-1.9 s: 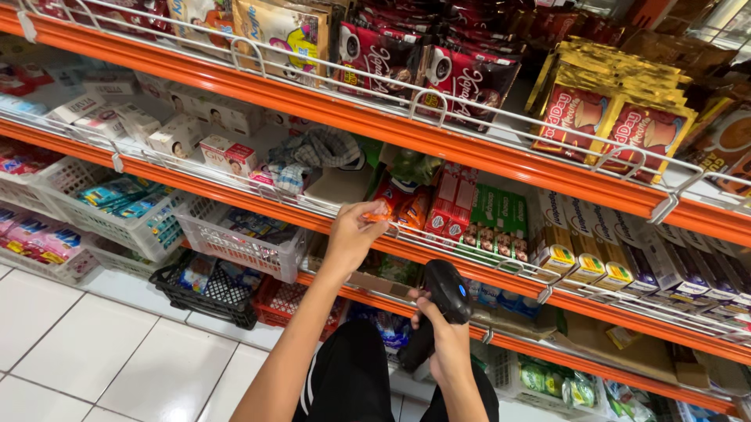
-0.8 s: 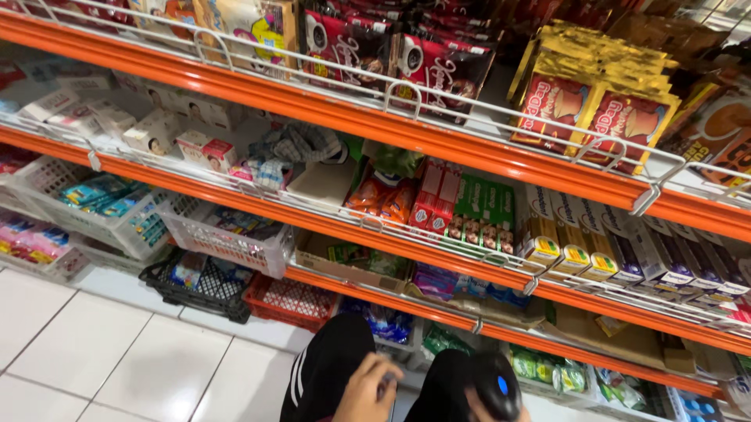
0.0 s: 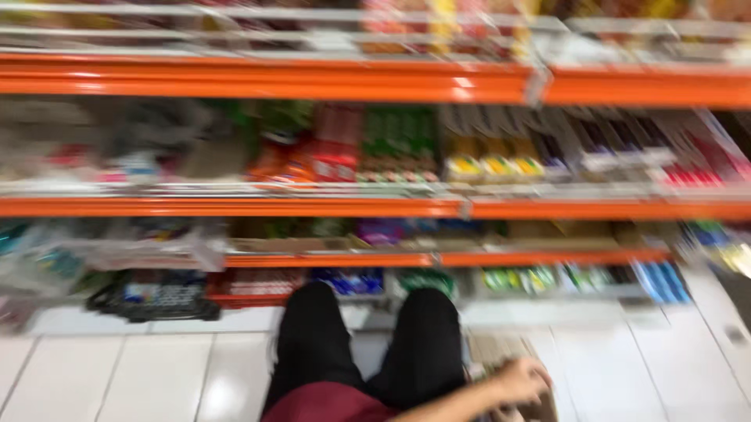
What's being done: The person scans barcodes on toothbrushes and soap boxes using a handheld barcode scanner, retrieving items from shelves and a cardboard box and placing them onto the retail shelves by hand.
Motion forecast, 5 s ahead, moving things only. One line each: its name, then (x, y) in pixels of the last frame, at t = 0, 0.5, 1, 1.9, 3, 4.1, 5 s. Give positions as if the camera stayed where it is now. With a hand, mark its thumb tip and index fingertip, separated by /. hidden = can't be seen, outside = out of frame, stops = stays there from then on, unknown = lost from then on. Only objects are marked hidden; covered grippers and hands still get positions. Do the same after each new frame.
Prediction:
black handheld barcode scanner: (480, 398) outside (472, 420) (534, 398) (376, 407) (330, 280) (348, 280)
red-orange Formula toothbrush pack: hidden hidden hidden (502, 373) (302, 297) (302, 239) (289, 176)
left hand: (543, 386)/(548, 386) (493, 376)/(495, 375) (495, 375)/(494, 376) (505, 364)/(494, 355) (279, 300)/(303, 260) (262, 275)/(242, 234) (273, 206)/(260, 185)
right hand: (461, 388)/(481, 373) outside outside (512, 408)/(518, 403) outside (295, 307)/(311, 261) (326, 287)/(330, 279)

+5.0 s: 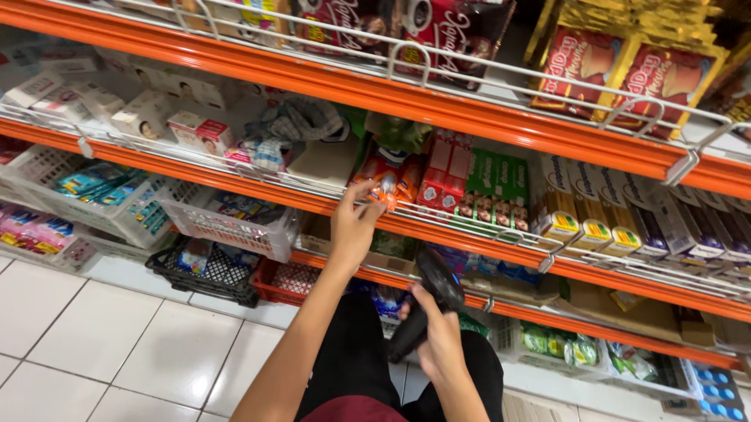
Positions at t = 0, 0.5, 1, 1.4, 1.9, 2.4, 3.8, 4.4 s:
black handheld barcode scanner: (434, 287) (536, 418) outside outside outside outside (454, 341) (417, 186)
green-white Ciptadent pack with yellow toothbrush: hidden hidden hidden outside outside outside (409, 285) (385, 160)
left hand: (382, 205)/(372, 183) (391, 189)/(389, 174) outside outside outside outside/(554, 419) (420, 288)/(442, 275) (372, 217)/(366, 185)
right hand: (415, 289)/(416, 283) (512, 418)/(515, 408) outside outside outside outside (414, 366)/(431, 328) (385, 192)/(395, 180)

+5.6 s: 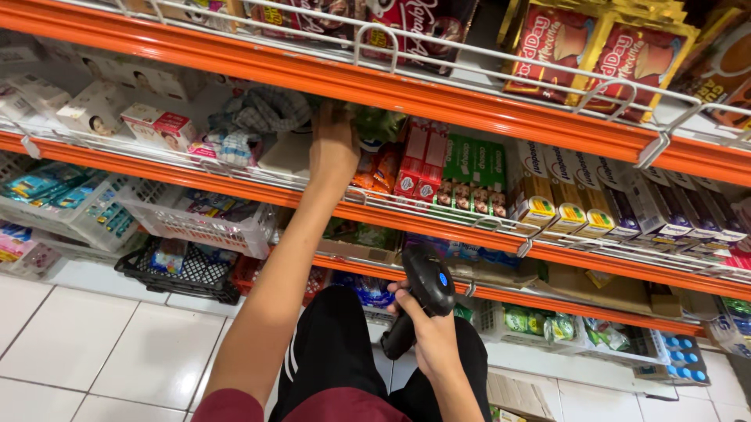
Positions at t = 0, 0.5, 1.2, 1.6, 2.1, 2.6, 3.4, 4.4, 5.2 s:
black handheld barcode scanner: (427, 285) (435, 290) (445, 294) (482, 312) outside outside outside outside (427, 255)
green-white Ciptadent pack with yellow toothbrush: hidden hidden (348, 122) (367, 134) hidden hidden hidden hidden hidden
green-white Ciptadent pack with pink toothbrush: hidden hidden hidden hidden hidden outside outside (428, 313) (378, 196)
left hand: (344, 139)/(349, 112) (356, 109)/(348, 96) (346, 135)/(344, 138) (354, 172)/(350, 159) outside (518, 414)/(520, 413) (545, 416)/(537, 412) (443, 323)/(448, 309) (351, 244)/(353, 209)
right hand: (401, 293)/(401, 284) (410, 298)/(410, 289) (419, 301)/(421, 292) (458, 324)/(459, 314) outside outside outside outside (385, 266)/(400, 235)

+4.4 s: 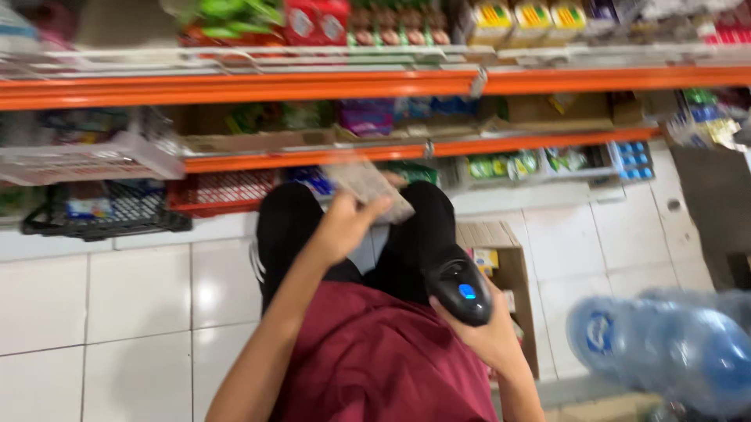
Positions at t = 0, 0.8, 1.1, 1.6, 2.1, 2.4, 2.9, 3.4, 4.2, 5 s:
black handheld barcode scanner: (460, 290) (334, 118) (279, 33) (410, 182) (520, 288) (476, 293) (467, 295) (522, 306) (474, 287) (326, 142)
green-white Ciptadent pack with pink toothbrush: (370, 190) (238, 53) outside outside hidden hidden hidden hidden hidden hidden
green-white Ciptadent pack with teal toothbrush: hidden hidden hidden hidden hidden hidden hidden (528, 256) (409, 190) (206, 68)
left hand: (390, 196)/(393, 179) (211, 128)/(187, 75) (223, 69)/(212, 35) (224, 43)/(203, 18) (535, 264)/(541, 260) (505, 268)/(507, 266) (498, 264)/(498, 262) (513, 264)/(498, 251) (424, 204)/(430, 188) (186, 121)/(167, 59)
right hand: (438, 308)/(447, 285) (284, 148)/(296, 103) (246, 47)/(251, 33) (390, 201)/(386, 178) (503, 291)/(506, 292) (462, 299)/(463, 298) (457, 300)/(457, 305) (509, 315)/(520, 300) (474, 312)/(480, 282) (274, 179)/(293, 121)

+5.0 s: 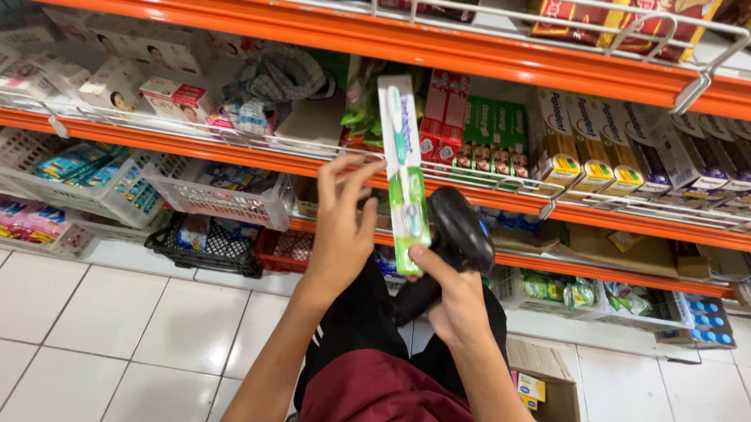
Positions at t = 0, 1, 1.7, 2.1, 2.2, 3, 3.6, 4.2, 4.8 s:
black handheld barcode scanner: (458, 237) (501, 307) outside outside outside outside outside (491, 390) (500, 327)
green-white Ciptadent pack with teal toothbrush: (404, 176) (402, 108) hidden hidden hidden hidden hidden hidden hidden
green-white Ciptadent pack with pink toothbrush: hidden hidden hidden hidden hidden (486, 412) (548, 356) (461, 271) (439, 273)
left hand: (374, 202)/(386, 167) (425, 181)/(426, 170) (531, 386)/(546, 389) (528, 371)/(536, 373) (528, 370)/(536, 372) (529, 369)/(537, 370) (560, 360)/(553, 365) (464, 293)/(478, 277) (432, 267)/(453, 265)
right hand: (415, 253)/(433, 216) (479, 310)/(480, 303) outside outside outside outside outside/(588, 421) (478, 408)/(486, 395) (496, 339)/(483, 316)

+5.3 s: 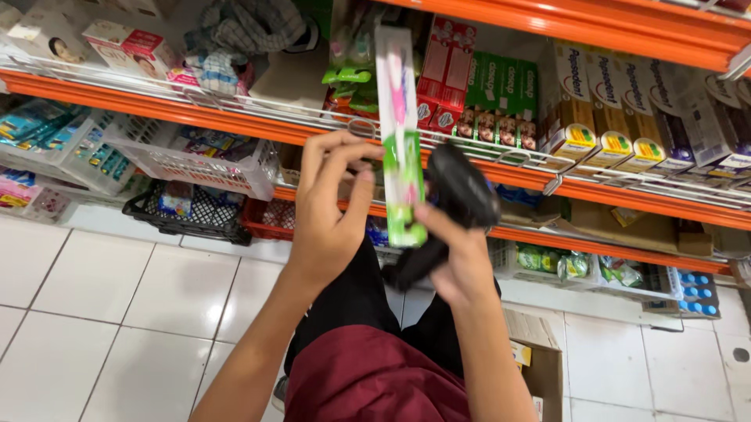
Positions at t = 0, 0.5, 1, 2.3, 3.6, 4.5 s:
black handheld barcode scanner: (459, 196) (467, 208) (558, 380) (513, 389) (478, 364) (481, 284)
green-white Ciptadent pack with pink toothbrush: (400, 137) (397, 75) hidden hidden hidden (415, 77)
green-white Ciptadent pack with yellow toothbrush: hidden hidden hidden (499, 375) (421, 247) (421, 231)
left hand: (369, 181)/(382, 150) (394, 100)/(382, 84) (561, 306)/(570, 302) (535, 354)/(536, 353) (437, 263)/(465, 247) (435, 237)/(445, 228)
right hand: (420, 214)/(431, 180) (439, 215)/(437, 194) (541, 380)/(541, 379) (496, 397)/(499, 392) (457, 384)/(465, 384) (441, 317)/(456, 276)

